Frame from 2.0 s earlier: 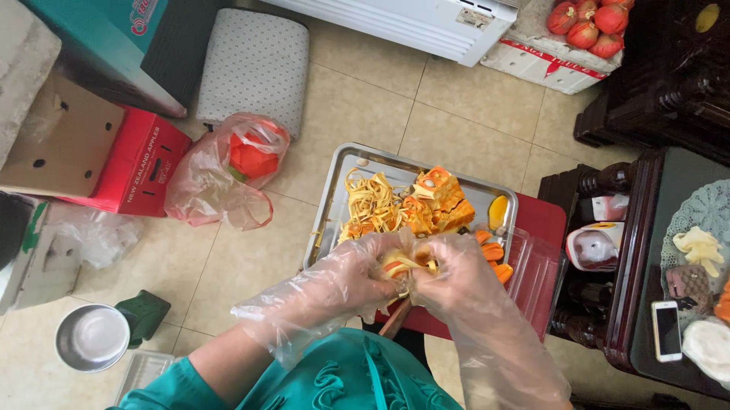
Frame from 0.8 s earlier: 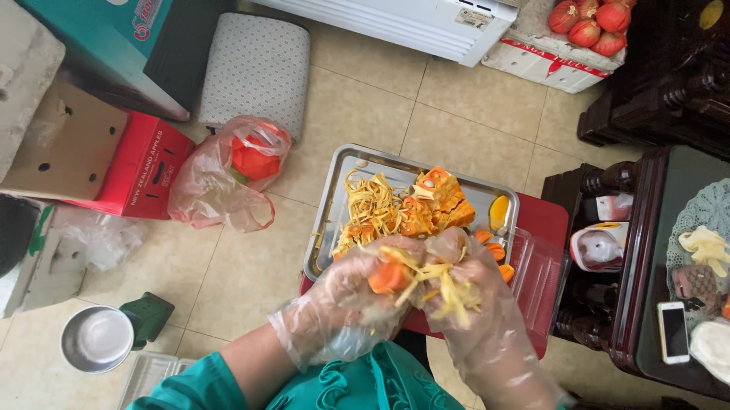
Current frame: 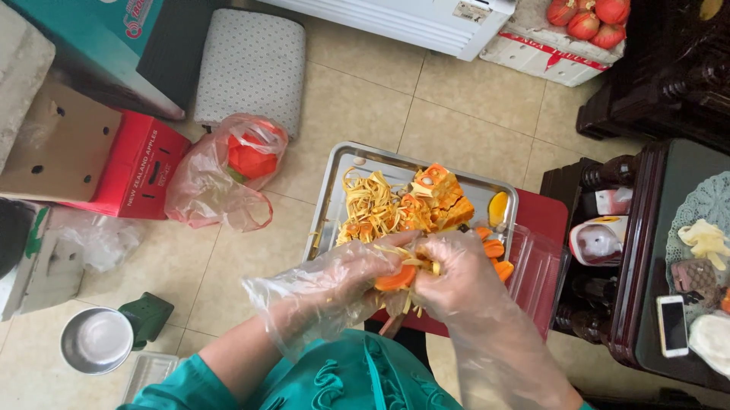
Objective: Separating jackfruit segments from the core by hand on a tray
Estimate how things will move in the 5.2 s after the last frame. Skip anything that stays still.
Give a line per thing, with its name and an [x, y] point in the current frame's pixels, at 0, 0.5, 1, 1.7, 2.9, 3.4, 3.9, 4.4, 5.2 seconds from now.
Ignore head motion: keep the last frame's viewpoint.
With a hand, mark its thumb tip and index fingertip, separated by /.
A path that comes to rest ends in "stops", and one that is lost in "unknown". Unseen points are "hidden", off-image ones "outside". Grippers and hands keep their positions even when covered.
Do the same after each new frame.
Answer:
orange jackfruit segment: [396, 277] [401, 269] [397, 256] [397, 273] [389, 259] [403, 249] [395, 230] [397, 230] [394, 220]
left hand: [400, 264]/[424, 238] [395, 268]/[413, 239] [410, 283]/[410, 248] [411, 265]/[425, 245] [413, 228]/[416, 233] [398, 228]/[399, 245] [400, 221]/[408, 215] [390, 212]/[404, 211] [401, 202]/[420, 208]
right hand: [402, 270]/[392, 268] [427, 275]/[427, 264] [418, 267]/[416, 268] [430, 277]/[432, 271] [424, 278]/[427, 261] [439, 270]/[441, 251] [453, 269]/[445, 241] [407, 245]/[412, 211] [417, 226]/[414, 223]

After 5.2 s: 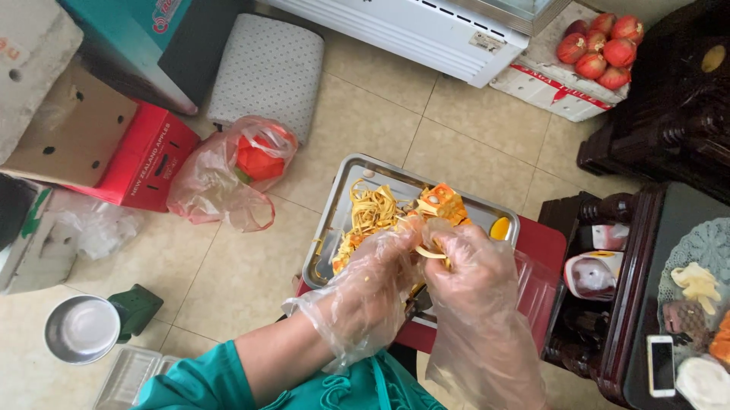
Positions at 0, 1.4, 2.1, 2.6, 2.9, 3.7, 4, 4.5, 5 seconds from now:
orange jackfruit segment: [413, 237] [370, 222] [368, 226] [399, 233] [410, 245] [407, 273] [411, 271] [415, 285] [402, 280]
left hand: [426, 220]/[441, 227] [357, 212]/[380, 213] [364, 216]/[370, 218] [413, 216]/[410, 216] [427, 234]/[437, 225] [419, 297]/[437, 257] [416, 297]/[430, 248] [421, 305]/[437, 274] [406, 302]/[429, 264]
right hand: [433, 244]/[431, 241] [410, 246]/[406, 250] [422, 248]/[420, 244] [410, 242]/[423, 250] [413, 251]/[431, 258] [452, 262]/[457, 256] [429, 276]/[435, 258] [416, 283]/[448, 298] [442, 280]/[442, 274]

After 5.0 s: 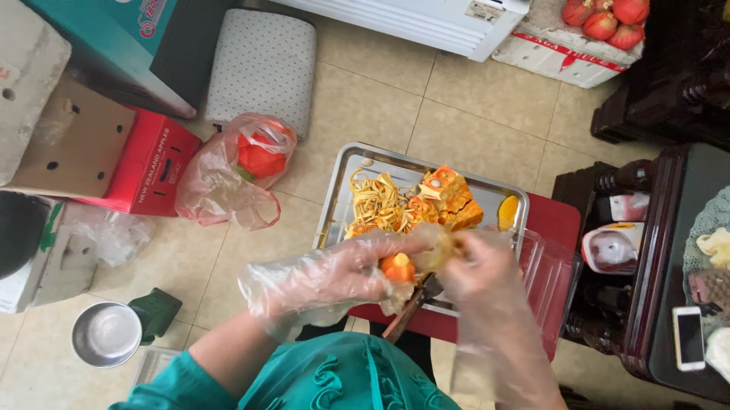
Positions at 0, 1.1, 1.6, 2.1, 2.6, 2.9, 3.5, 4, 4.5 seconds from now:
orange jackfruit segment: [398, 269] [377, 244] [415, 245] [473, 276] [521, 303] [506, 307] hidden hidden hidden
jackfruit chunk with exposed seeds: [390, 292] [390, 292] [390, 292] [390, 292] [390, 292] [390, 292] [390, 292] [390, 292] [376, 283]
left hand: [402, 291]/[426, 251] [375, 226]/[395, 227] [387, 225]/[420, 228] [414, 274]/[412, 278] [378, 252]/[377, 253] [375, 243]/[372, 242] [338, 240]/[316, 216] [356, 246]/[336, 229] [371, 259]/[362, 255]
right hand: [441, 266]/[440, 260] [423, 253]/[416, 245] [412, 253]/[422, 233] [488, 287]/[483, 292] [519, 307]/[531, 302] [519, 304]/[530, 298] [389, 252]/[399, 246] [388, 246]/[390, 249] [391, 270]/[388, 255]

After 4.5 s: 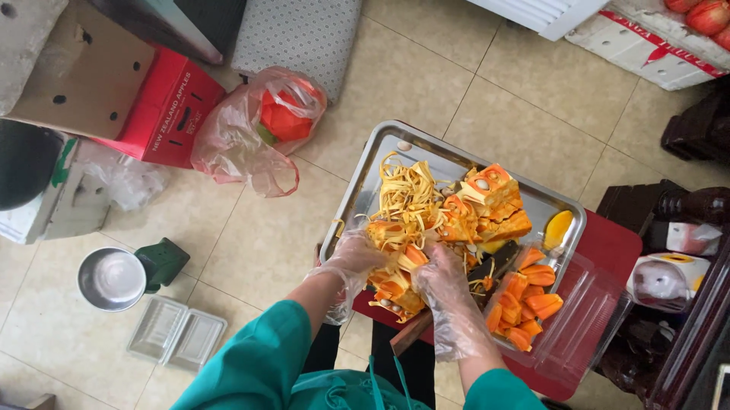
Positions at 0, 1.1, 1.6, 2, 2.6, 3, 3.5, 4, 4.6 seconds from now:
orange jackfruit segment with yellow fibers: [413, 259] [436, 273] [494, 275] [449, 277] [418, 280] [428, 290] [432, 304] [440, 326] [422, 344]
left hand: [393, 263]/[383, 256] [393, 256]/[365, 232] [399, 260]/[349, 219] [436, 330]/[463, 287] [414, 264]/[411, 244] [440, 271]/[449, 267] [454, 279]/[459, 285] [480, 331]/[478, 293] [432, 374]/[445, 297]
right hand: [413, 279]/[412, 261] [439, 291]/[454, 274] [505, 300]/[514, 263] [450, 295]/[464, 261] [443, 314]/[452, 302] [438, 312]/[452, 297] [454, 315]/[461, 318] [518, 285]/[526, 270] [476, 340]/[471, 285]

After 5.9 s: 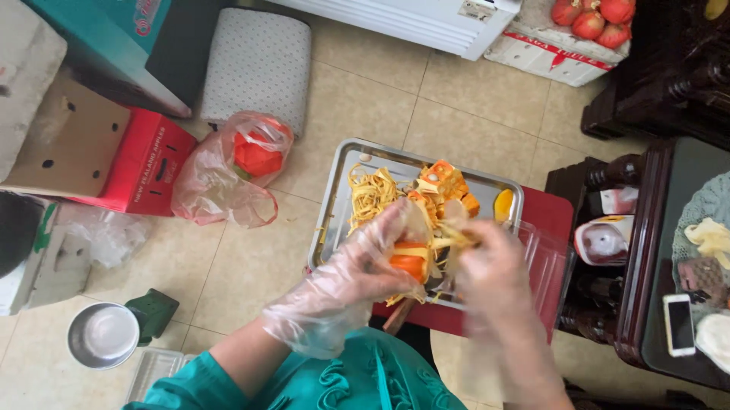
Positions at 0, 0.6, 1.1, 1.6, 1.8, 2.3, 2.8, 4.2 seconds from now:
orange jackfruit segment with yellow fibers: [409, 262] [417, 267] [419, 275] [423, 281] [424, 286] [420, 291] [424, 280] [418, 272]
left hand: [411, 303]/[402, 214] [413, 295]/[421, 203] [412, 305]/[427, 214] [405, 302]/[433, 220] [401, 307]/[429, 226] [405, 313]/[445, 227] [414, 300]/[438, 211] [405, 295]/[424, 212]
right hand: [452, 254]/[454, 235] [429, 267]/[438, 266] [446, 273]/[435, 264] [446, 273]/[444, 276] [448, 272]/[443, 272] [436, 283]/[422, 274] [433, 266]/[431, 261] [440, 267]/[421, 242]

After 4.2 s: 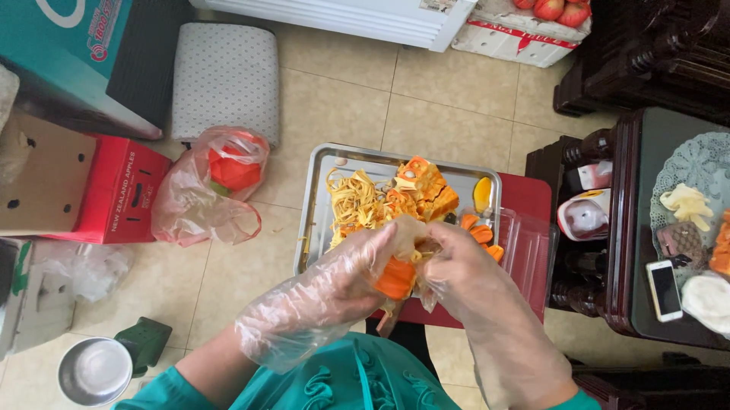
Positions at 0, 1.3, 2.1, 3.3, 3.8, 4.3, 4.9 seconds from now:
orange jackfruit segment with yellow fibers: [396, 277] [393, 283] [371, 239] [348, 247] [337, 226] [350, 223] [309, 216]
left hand: [386, 302]/[395, 216] [419, 318]/[430, 245] [361, 240]/[401, 209] [378, 254]/[385, 246] [322, 206]/[358, 206] [342, 205]/[371, 214] [287, 203]/[322, 200]
right hand: [418, 269]/[397, 245] [423, 251]/[415, 240] [397, 262]/[405, 237] [415, 238]/[422, 229] [402, 252]/[392, 230] [358, 246]/[381, 258] [389, 255]/[392, 262]

